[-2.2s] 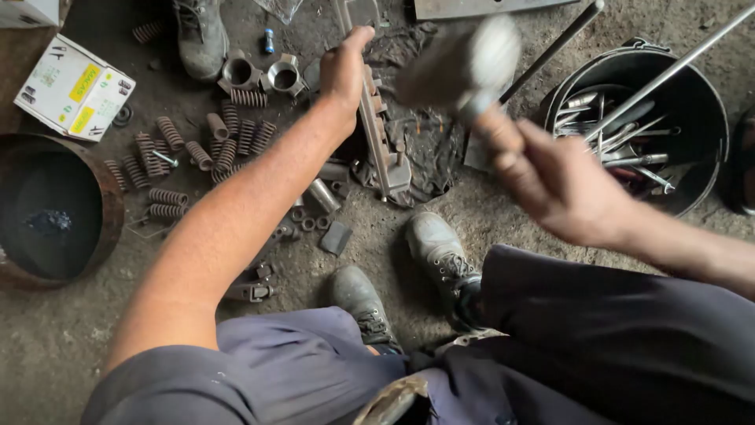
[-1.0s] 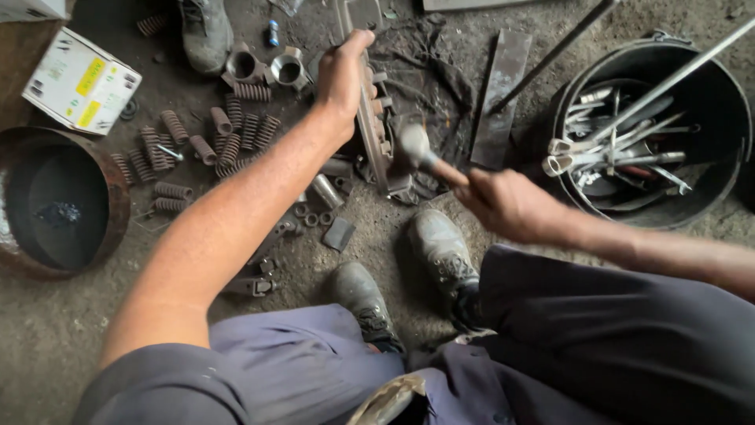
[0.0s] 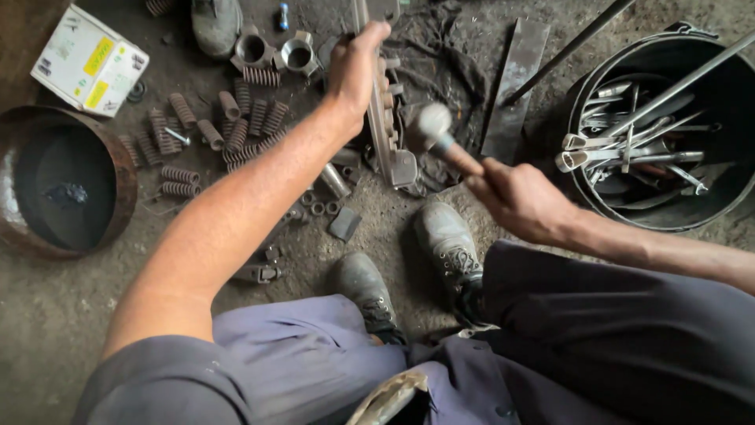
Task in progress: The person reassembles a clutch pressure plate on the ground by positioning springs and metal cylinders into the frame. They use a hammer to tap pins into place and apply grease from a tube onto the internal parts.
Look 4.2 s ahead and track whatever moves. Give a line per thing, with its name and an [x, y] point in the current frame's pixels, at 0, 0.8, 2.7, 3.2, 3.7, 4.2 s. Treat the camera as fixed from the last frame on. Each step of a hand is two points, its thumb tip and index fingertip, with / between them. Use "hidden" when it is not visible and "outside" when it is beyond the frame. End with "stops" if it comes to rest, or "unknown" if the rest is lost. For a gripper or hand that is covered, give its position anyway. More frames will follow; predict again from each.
wooden-handled hammer: [446, 144] [444, 172] [435, 212] stops
ring-shaped clutch pressure plate: [382, 94] [379, 71] hidden [427, 103] [410, 105] [387, 98]
steel pin punch: hidden hidden [250, 241] [269, 199] [299, 135] [353, 19]
left hand: [382, 31]/[385, 35] [344, 1]/[343, 21] [254, 245]/[252, 239] [260, 250]/[258, 236] [234, 240]/[234, 235] [357, 45]/[354, 19]

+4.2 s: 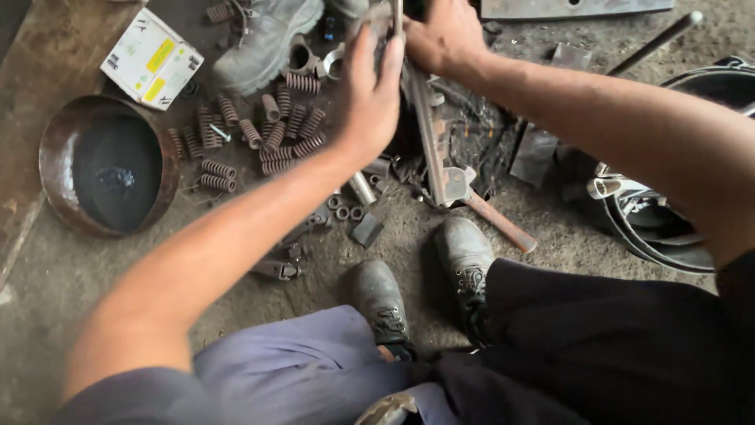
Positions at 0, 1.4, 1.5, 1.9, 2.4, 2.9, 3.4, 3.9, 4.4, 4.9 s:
ring-shaped clutch pressure plate: [425, 100] [429, 115] [425, 119] [423, 113] [422, 118] [412, 134] [407, 135] [403, 137] [425, 120] [423, 127]
steel pin punch: [398, 19] [461, 179] [460, 182] [466, 184] [450, 182] [440, 254] [378, 237] [419, 235] [457, 185] [461, 186]
left hand: [398, 44]/[398, 19] [433, 64]/[385, 32] [430, 66]/[383, 29] [424, 62]/[383, 27] [422, 59]/[404, 43] [407, 64]/[406, 79] unknown
right hand: [391, 11]/[418, 6] [456, 187]/[461, 173] [456, 191]/[461, 175] [456, 195]/[457, 183] [450, 193]/[450, 178] [443, 268]/[433, 253] [375, 244]/[385, 241] [414, 254]/[408, 247] [465, 184]/[462, 173] [468, 187]/[466, 174]

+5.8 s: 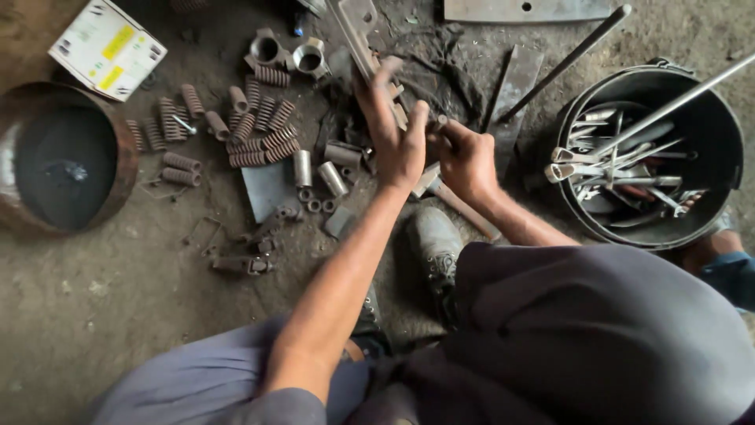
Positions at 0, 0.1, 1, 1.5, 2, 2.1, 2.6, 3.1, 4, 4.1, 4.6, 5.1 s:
ring-shaped clutch pressure plate: [380, 83] [378, 83] [403, 81] [413, 79] [418, 74] [416, 70] [409, 73] [403, 104] [415, 107] [412, 104] [397, 110] [371, 131]
steel pin punch: [439, 124] [442, 120] [429, 109] [429, 106] [434, 94] [434, 88] [429, 71] [404, 31] [438, 55] [436, 63] [407, 87] [404, 138]
left hand: [422, 101]/[395, 65] [432, 113]/[424, 85] [447, 108]/[435, 100] [445, 106]/[435, 103] [451, 95]/[441, 88] [450, 91]/[441, 85] [449, 72]/[436, 70] [427, 29]/[409, 19] [447, 54]/[431, 56] [445, 67]/[430, 69] [421, 84]/[410, 81] [418, 140]/[410, 130]
right hand: [441, 135]/[435, 132] [445, 135]/[439, 133] [436, 127]/[429, 118] [432, 138]/[425, 123] [406, 166]/[415, 117] [410, 159]/[414, 113] [421, 167]/[416, 127] [415, 189]/[409, 145] [427, 198]/[423, 152] [427, 203]/[422, 159] [432, 210]/[424, 164] [434, 209]/[425, 160]

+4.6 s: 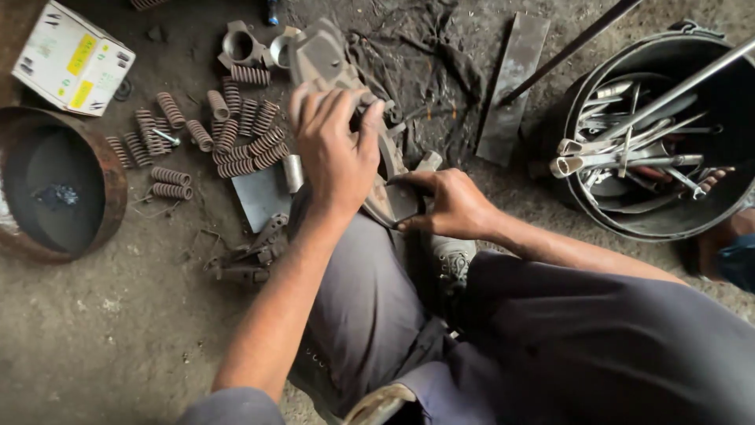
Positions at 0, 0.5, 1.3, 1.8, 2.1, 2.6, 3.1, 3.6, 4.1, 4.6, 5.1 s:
wooden-handled hammer: [432, 165] [432, 165] [432, 165] [432, 165] [432, 165] [432, 165] [444, 205] [447, 202] [503, 214] [501, 166] [471, 167]
ring-shaped clutch pressure plate: [357, 128] [329, 152] [327, 159] [331, 155] [330, 155] [330, 154] [330, 158] [330, 161] [328, 162] [336, 144] [334, 144]
steel pin punch: [363, 106] [361, 167] [369, 185] [373, 186] [372, 186] [375, 188] [376, 191] [373, 188] [377, 182] [387, 151] [386, 153]
left hand: [379, 103]/[367, 98] [377, 169]/[368, 157] [379, 186]/[371, 173] [377, 189]/[374, 178] [378, 188]/[373, 178] [386, 189]/[377, 178] [389, 191]/[376, 183] [385, 188]/[371, 176] [390, 182]/[382, 178] [384, 158]/[396, 149] [385, 157]/[403, 152]
right hand: [404, 231]/[395, 179] [407, 229]/[396, 174] [405, 227]/[397, 176] [405, 228]/[400, 176] [405, 229]/[399, 177] [405, 229]/[400, 173] [460, 220]/[469, 205] [464, 214]/[478, 209] [559, 245]/[573, 229] [556, 225]/[572, 198] [536, 236]/[565, 216]

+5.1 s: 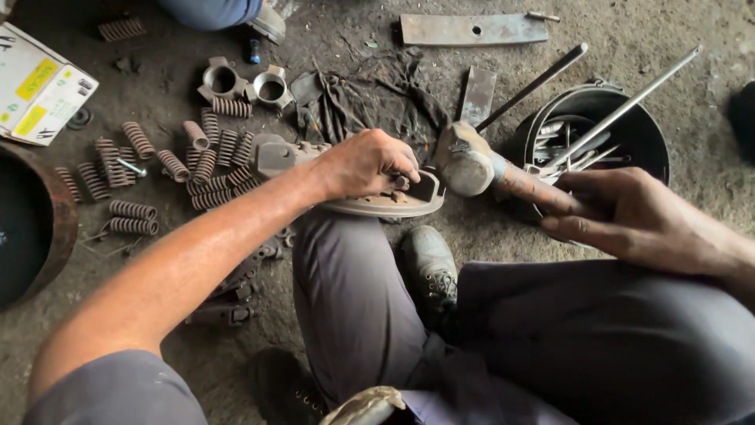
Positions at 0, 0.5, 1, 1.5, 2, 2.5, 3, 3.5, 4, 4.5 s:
wooden-handled hammer: [501, 175] [503, 178] [501, 176] [512, 188] [470, 227] [469, 208] [486, 178] [478, 185] [543, 214] [535, 197]
steel pin punch: [400, 182] [400, 179] [399, 179] [402, 184] hidden hidden hidden hidden [415, 183] [418, 180]
left hand: [397, 186]/[416, 179] [399, 180]/[415, 181] [398, 182]/[413, 183] [399, 184]/[420, 187] [406, 193]/[419, 187] [413, 181]/[411, 164] [410, 171]/[423, 165] [409, 174]/[428, 168] [413, 183]/[424, 179] [409, 186]/[429, 182]
right hand: [553, 230]/[562, 215] [555, 233]/[552, 200] [552, 231]/[556, 194] [540, 243]/[539, 204] [517, 262]/[519, 237] [525, 253]/[534, 219] [530, 231]/[552, 217] [522, 231]/[532, 211] [549, 227]/[544, 201] [547, 232]/[550, 211]

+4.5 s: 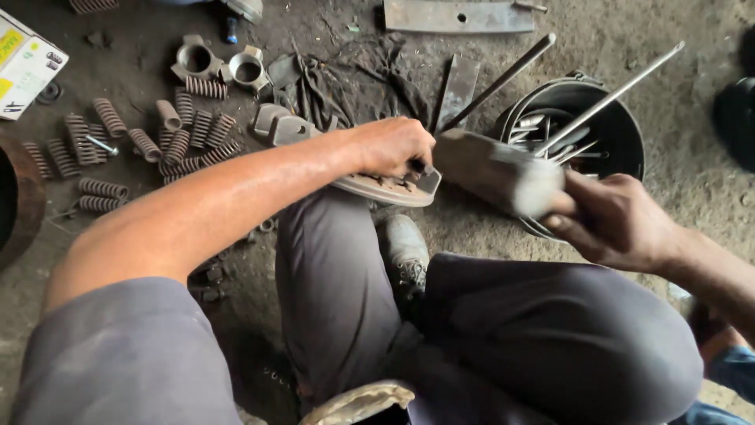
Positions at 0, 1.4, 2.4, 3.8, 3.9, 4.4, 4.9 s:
wooden-handled hammer: [537, 189] [491, 186] [513, 188] [505, 197] [503, 196] [491, 211] [468, 196]
right hand: [546, 225]/[551, 204] [521, 227]/[538, 219] [533, 228]/[548, 223] [524, 233]/[539, 228] [521, 232]/[536, 228] [511, 241]/[525, 235] [503, 236]/[521, 228]

